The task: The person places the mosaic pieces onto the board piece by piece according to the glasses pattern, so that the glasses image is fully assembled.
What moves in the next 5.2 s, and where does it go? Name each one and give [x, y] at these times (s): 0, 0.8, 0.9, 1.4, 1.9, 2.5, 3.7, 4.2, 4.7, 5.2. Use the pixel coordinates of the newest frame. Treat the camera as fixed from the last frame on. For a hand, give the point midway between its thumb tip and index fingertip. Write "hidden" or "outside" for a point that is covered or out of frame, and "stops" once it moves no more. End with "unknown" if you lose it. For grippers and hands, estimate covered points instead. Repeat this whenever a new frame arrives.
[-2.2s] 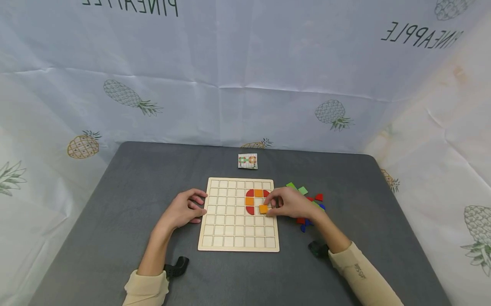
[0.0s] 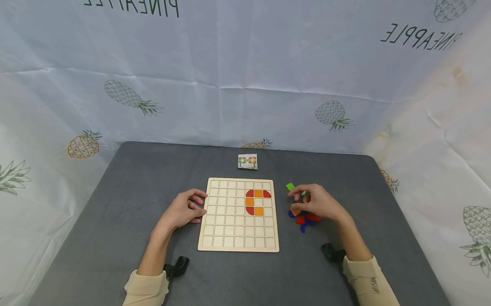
red quarter-circle tile: [308, 199] [308, 199] [308, 198] [308, 196] [307, 197] [308, 196] [277, 202] [272, 208] [268, 209] [268, 212]
right hand: [291, 205] [309, 202] [309, 202] [310, 201] [310, 202] [309, 202] [276, 208] [271, 212] stops

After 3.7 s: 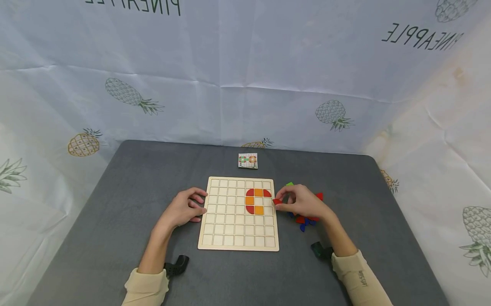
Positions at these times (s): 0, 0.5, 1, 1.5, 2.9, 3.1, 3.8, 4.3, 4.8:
red quarter-circle tile: [277, 201] [272, 207] [268, 208] stops
orange square tile: [295, 213] [295, 213] [295, 213] [295, 213] [295, 213] [295, 210] [294, 208] [293, 207] [288, 204]
right hand: [276, 207] [271, 211] [268, 212] [269, 214] [294, 211] [296, 212] [297, 210] [297, 211] [291, 209]

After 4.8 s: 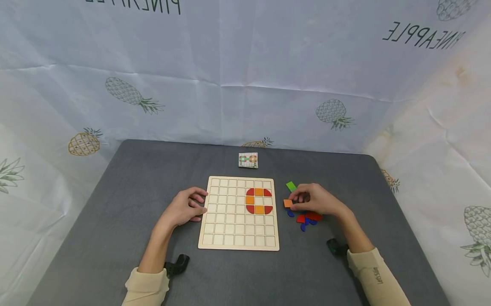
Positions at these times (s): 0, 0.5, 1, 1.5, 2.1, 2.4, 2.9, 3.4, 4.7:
orange square tile: [288, 203] [273, 201] [269, 200] stops
blue semicircle tile: [291, 213] [291, 213] [291, 213] [291, 213] [291, 213] [291, 213] [290, 213] [290, 213] [279, 209]
right hand: [291, 208] [275, 206] [272, 205] [271, 205] [276, 207] [286, 213] [292, 217] [292, 217] [281, 212]

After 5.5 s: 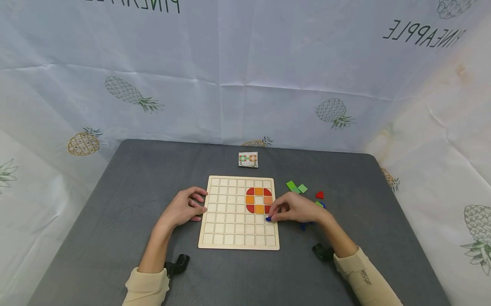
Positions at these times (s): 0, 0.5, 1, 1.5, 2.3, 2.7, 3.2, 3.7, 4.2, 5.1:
right hand: [272, 222] [268, 221] [267, 222] [267, 222] [281, 216] [297, 214] [308, 222] [308, 214] [306, 212] [305, 211]

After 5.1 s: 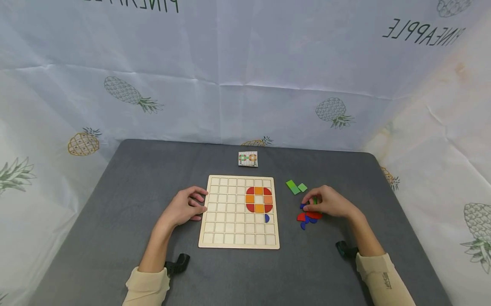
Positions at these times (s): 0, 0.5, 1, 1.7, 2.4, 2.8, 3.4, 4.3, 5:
blue semicircle tile: [303, 206] [293, 206] [277, 212] [270, 225] [270, 229] [272, 230] [268, 228] stops
right hand: [305, 211] [293, 211] [278, 218] [271, 230] [271, 231] [273, 234] [272, 235] [306, 210] [321, 202]

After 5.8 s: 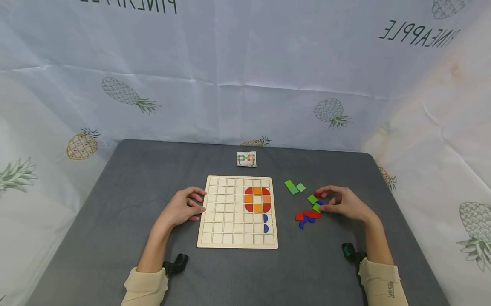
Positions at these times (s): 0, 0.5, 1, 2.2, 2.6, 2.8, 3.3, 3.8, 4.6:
blue semicircle tile: [320, 202] [321, 203] [321, 203] [324, 204] [317, 200] [306, 199] [282, 208] [265, 221] [261, 239]
right hand: [321, 203] [321, 205] [323, 207] [326, 207] [319, 204] [308, 204] [284, 213] [266, 226] [260, 244]

